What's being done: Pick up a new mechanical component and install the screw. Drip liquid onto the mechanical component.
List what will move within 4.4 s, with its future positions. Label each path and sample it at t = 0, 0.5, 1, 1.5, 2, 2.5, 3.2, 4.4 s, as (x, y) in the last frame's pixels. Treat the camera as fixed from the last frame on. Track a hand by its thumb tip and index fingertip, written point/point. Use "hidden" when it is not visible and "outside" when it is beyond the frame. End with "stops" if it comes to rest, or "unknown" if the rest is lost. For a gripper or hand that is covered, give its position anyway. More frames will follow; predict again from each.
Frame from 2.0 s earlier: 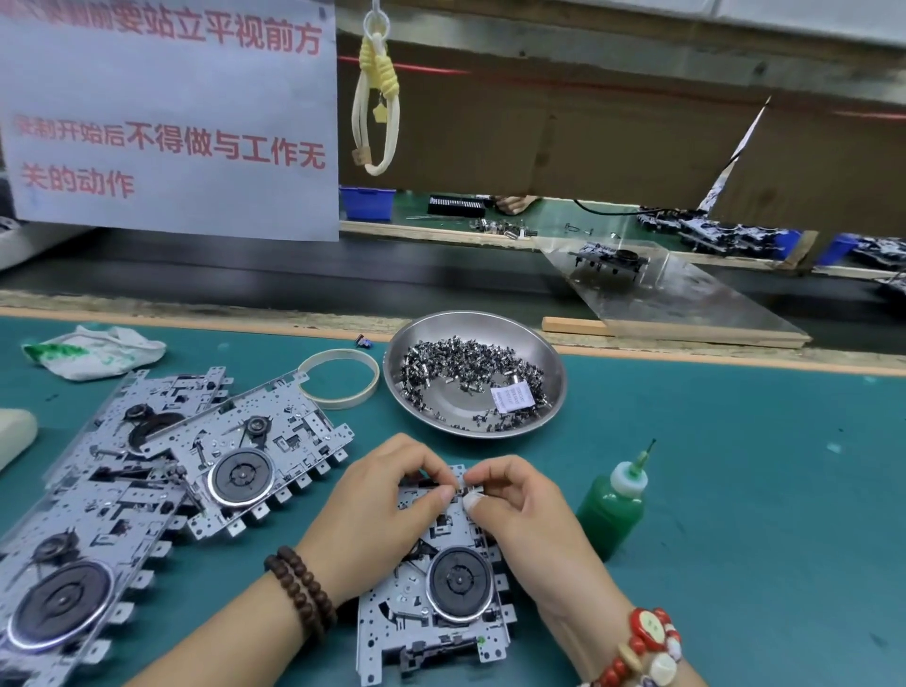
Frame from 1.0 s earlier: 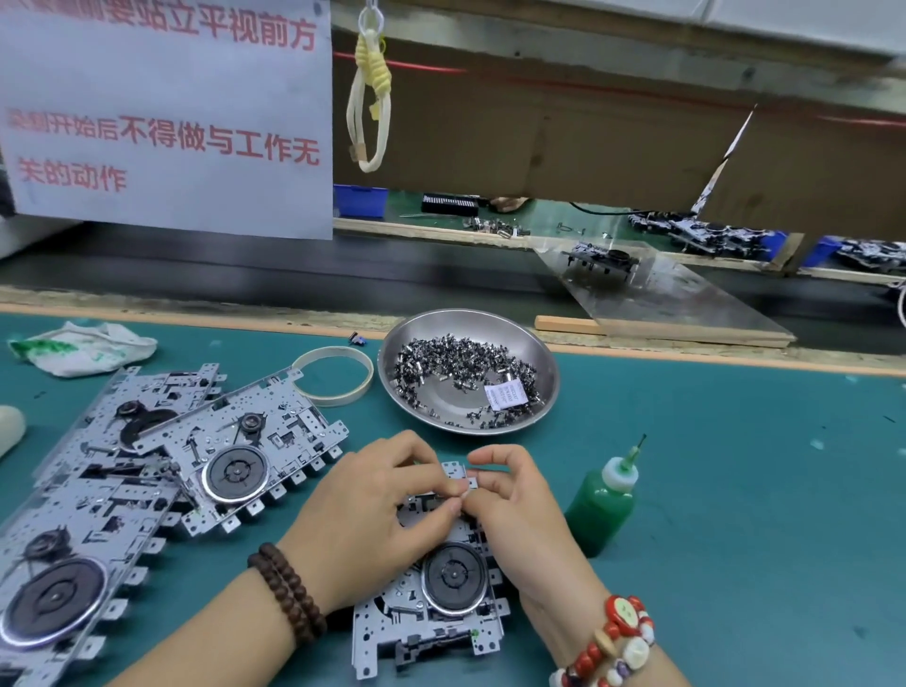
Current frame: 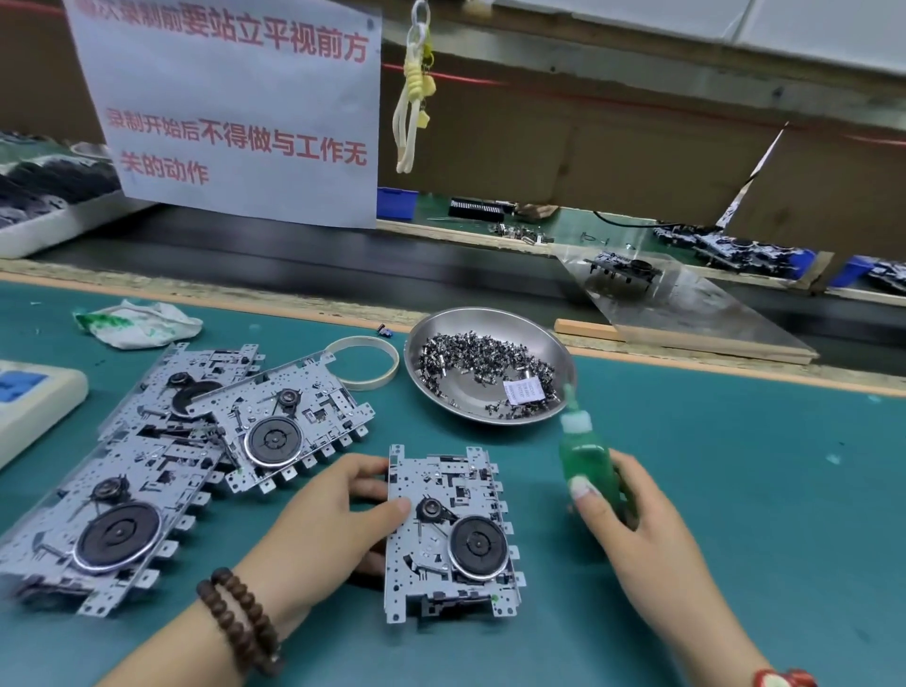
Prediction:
metal cassette mechanism with black flywheel: (450, 535) (509, 535) stops
green squeeze bottle with nozzle: (590, 467) (682, 421) (653, 449) (642, 453) (640, 453) (641, 455) (640, 455) (659, 452)
left hand: (408, 497)/(408, 468) (466, 500)/(462, 482) (468, 508)/(468, 474) stops
right hand: (559, 480)/(561, 459) (672, 426)/(681, 403) (651, 434)/(634, 436) (636, 434)/(623, 439) (626, 433)/(622, 444) (621, 433)/(627, 446) (619, 433)/(624, 446) (649, 428)/(636, 441)

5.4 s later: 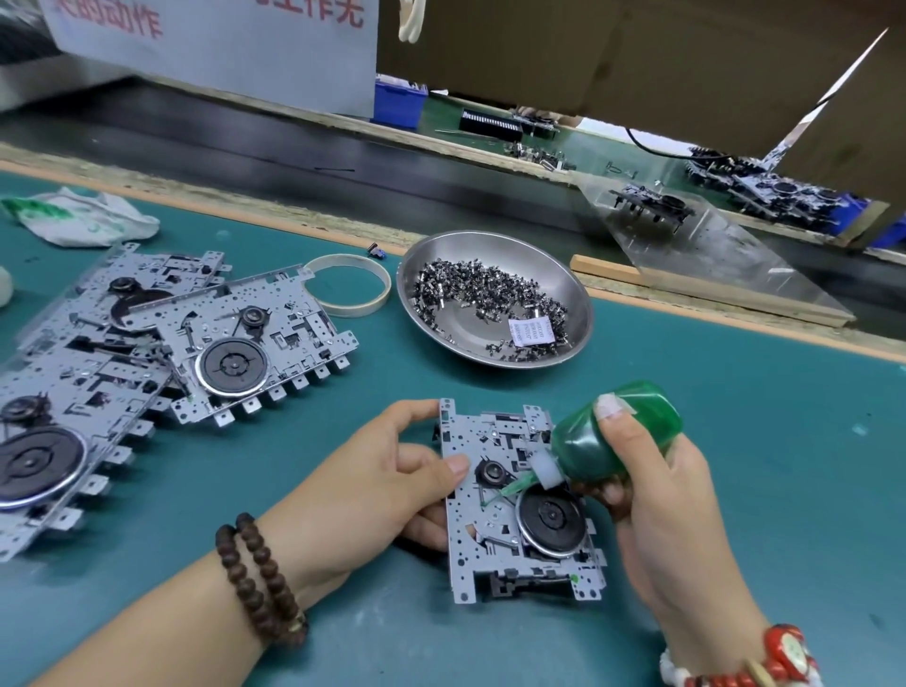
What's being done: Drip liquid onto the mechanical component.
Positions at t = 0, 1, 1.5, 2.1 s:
metal cassette mechanism with black flywheel: (517, 503) (520, 505) (527, 503) (548, 449)
green squeeze bottle with nozzle: (612, 435) (616, 436) (622, 435) (701, 425)
left hand: (468, 454)/(463, 403) (468, 454)/(464, 402) (468, 458)/(465, 406) (446, 441)/(455, 377)
right hand: (607, 410)/(577, 419) (592, 395)/(590, 421) (607, 402)/(589, 424) (750, 402)/(660, 409)

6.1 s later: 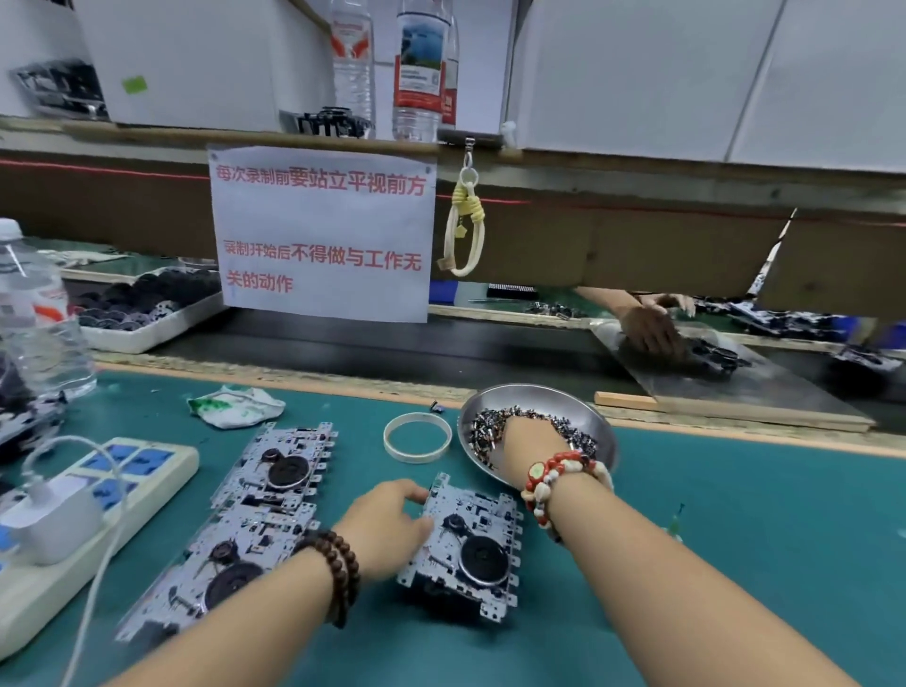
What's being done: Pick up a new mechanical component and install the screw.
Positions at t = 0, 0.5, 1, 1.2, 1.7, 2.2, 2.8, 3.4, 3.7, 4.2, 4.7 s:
metal cassette mechanism with black flywheel: (467, 545) (481, 563) (479, 577) (469, 591) (468, 595) (476, 613) (486, 604) stops
left hand: (435, 505)/(435, 483) (452, 539)/(444, 531) (445, 553)/(440, 547) (432, 565)/(415, 529) (457, 509)/(468, 481) (470, 526)/(490, 528) (478, 518)/(498, 526) (481, 518)/(500, 524) (483, 522)/(500, 525) (500, 528)/(499, 526) (504, 525)/(506, 514)

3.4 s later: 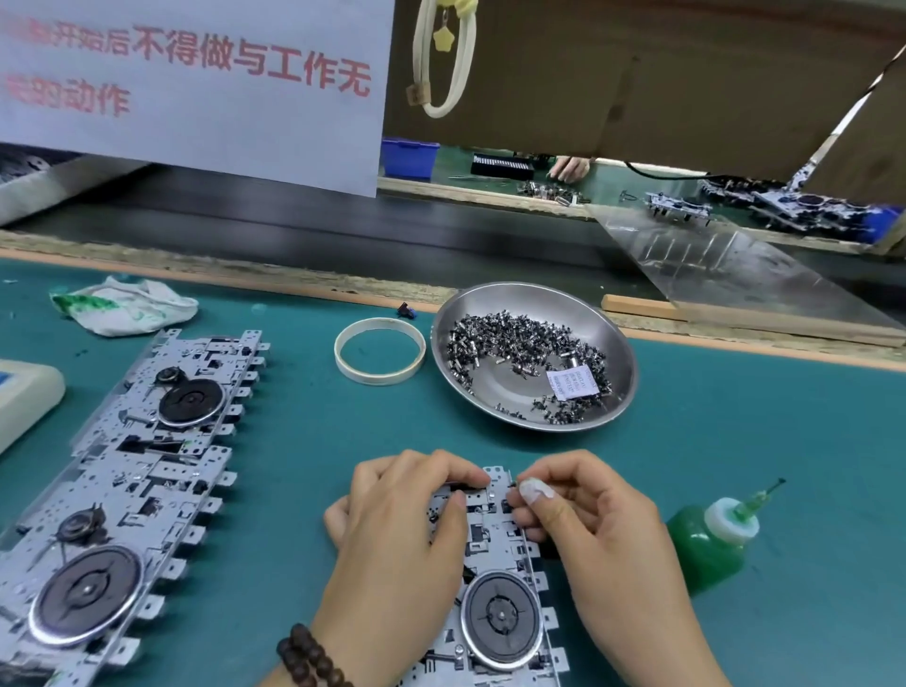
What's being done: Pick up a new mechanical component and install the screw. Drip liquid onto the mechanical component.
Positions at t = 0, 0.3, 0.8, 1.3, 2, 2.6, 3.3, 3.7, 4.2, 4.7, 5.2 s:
green squeeze bottle with nozzle: (706, 545) (706, 545) (706, 545) (706, 545) (706, 545) (706, 545) (717, 559) (827, 447) (803, 468) (778, 474) (769, 478)
metal cassette mechanism with black flywheel: (477, 595) (477, 596) (477, 594) (477, 595) (485, 592) (491, 615) (552, 608) (592, 553) (600, 565) (612, 567) (610, 568)
left hand: (466, 469)/(493, 480) (468, 474)/(493, 481) (493, 487)/(491, 483) (499, 483)/(501, 469) (497, 496)/(523, 507) (457, 501)/(480, 451) (479, 544)/(485, 510) (528, 522)/(523, 487) (547, 541)/(542, 499) (541, 562)/(558, 524) (536, 566)/(550, 515)
right hand: (511, 487)/(513, 499) (497, 502)/(503, 518) (493, 496)/(496, 509) (498, 502)/(495, 508) (507, 507)/(500, 491) (565, 552)/(548, 514) (727, 531)/(663, 470) (828, 439)/(814, 418) (780, 455)/(787, 442) (758, 467)/(765, 453) (735, 458)/(757, 459)

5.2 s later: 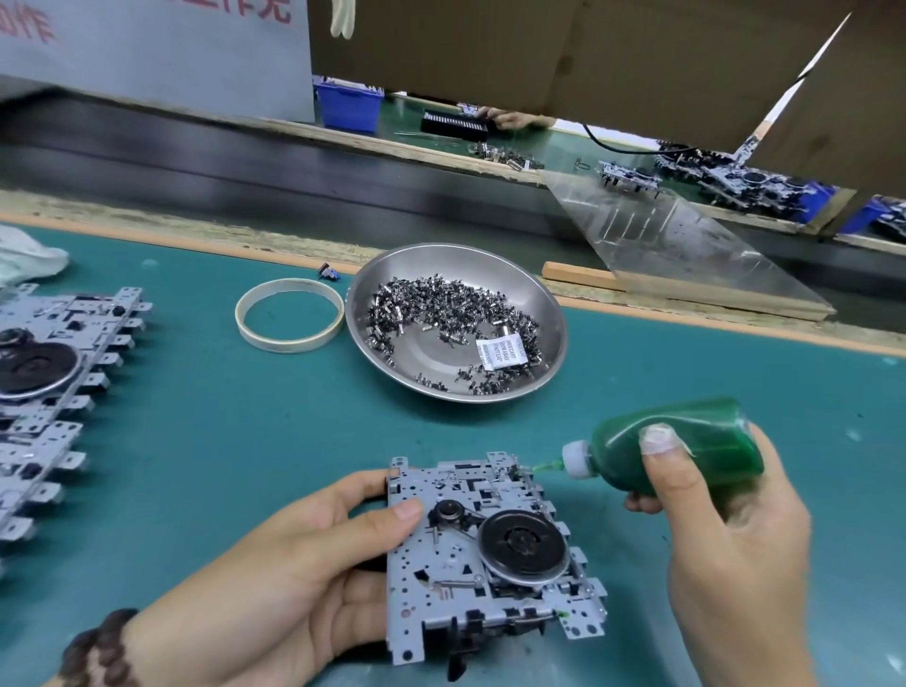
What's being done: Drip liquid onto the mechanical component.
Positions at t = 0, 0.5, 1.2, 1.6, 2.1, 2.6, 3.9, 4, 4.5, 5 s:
green squeeze bottle with nozzle: (671, 449) (673, 449) (669, 450) (673, 450) (693, 449) (606, 480) (601, 488) (600, 488) (635, 476) (592, 455)
metal cassette mechanism with black flywheel: (491, 552) (492, 551) (492, 551) (491, 552) (493, 555) (493, 551) (493, 540) (493, 541) (479, 519) (433, 485)
left hand: (417, 551)/(455, 492) (413, 555)/(454, 497) (421, 544)/(463, 502) (419, 554)/(459, 504) (430, 554)/(462, 500) (434, 505)/(452, 454) (429, 496)/(448, 448) (429, 502)/(447, 452) (410, 480)/(420, 435) (362, 447)/(367, 400)
right hand: (640, 429)/(664, 429) (657, 438)/(665, 427) (647, 439)/(658, 426) (652, 440)/(662, 430) (675, 417)/(671, 415) (645, 487)/(584, 443) (620, 504)/(566, 437) (622, 507)/(566, 442) (686, 420)/(621, 424) (555, 505)/(563, 441)

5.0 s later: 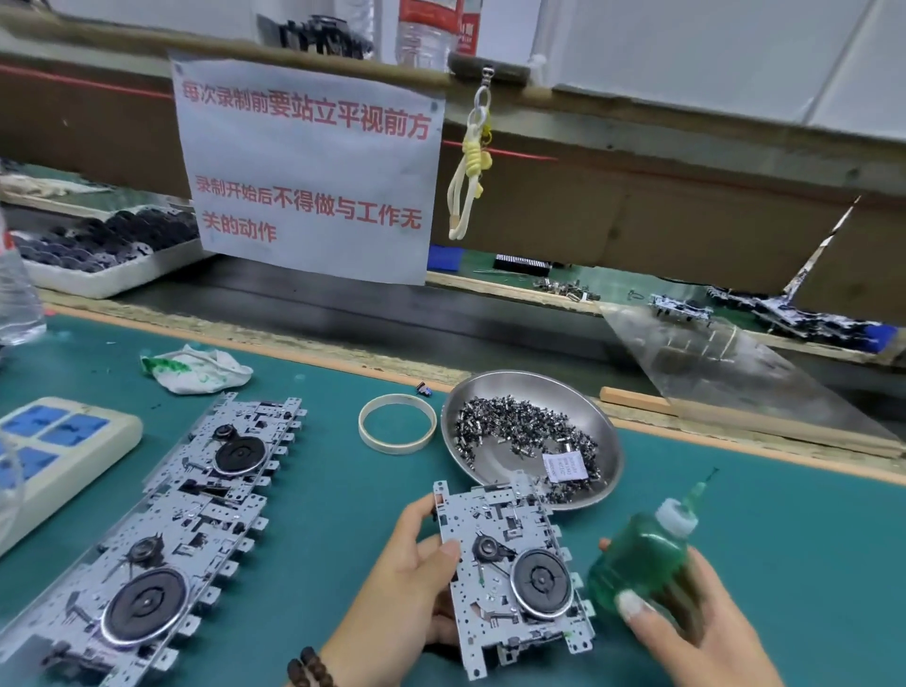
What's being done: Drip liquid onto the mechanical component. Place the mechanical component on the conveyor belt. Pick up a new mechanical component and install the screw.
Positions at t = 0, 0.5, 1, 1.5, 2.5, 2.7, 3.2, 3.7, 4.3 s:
green squeeze bottle with nozzle: (640, 561) (657, 570) stops
metal cassette mechanism with black flywheel: (512, 572) (531, 474) (712, 407) (719, 371) hidden hidden hidden (728, 369) (728, 369)
metal cassette mechanism with black flywheel: (226, 446) (226, 446) (226, 446) (226, 446) (226, 446) (226, 446) (258, 410) (444, 536) (464, 631)
left hand: (454, 537)/(460, 499) (472, 435)/(482, 390) (677, 369)/(673, 362) (698, 347)/(673, 333) (317, 291)/(356, 311) (232, 379)/(218, 357) (184, 408)/(211, 407) (395, 531)/(399, 466) (419, 614)/(423, 522)
right hand: (614, 613)/(619, 550) (692, 604)/(704, 512) (774, 424)/(746, 432) (753, 363)/(740, 387) (312, 318)/(280, 328) (259, 400)/(253, 407) (300, 444)/(305, 424) (492, 573)/(483, 542) (489, 456)/(480, 441)

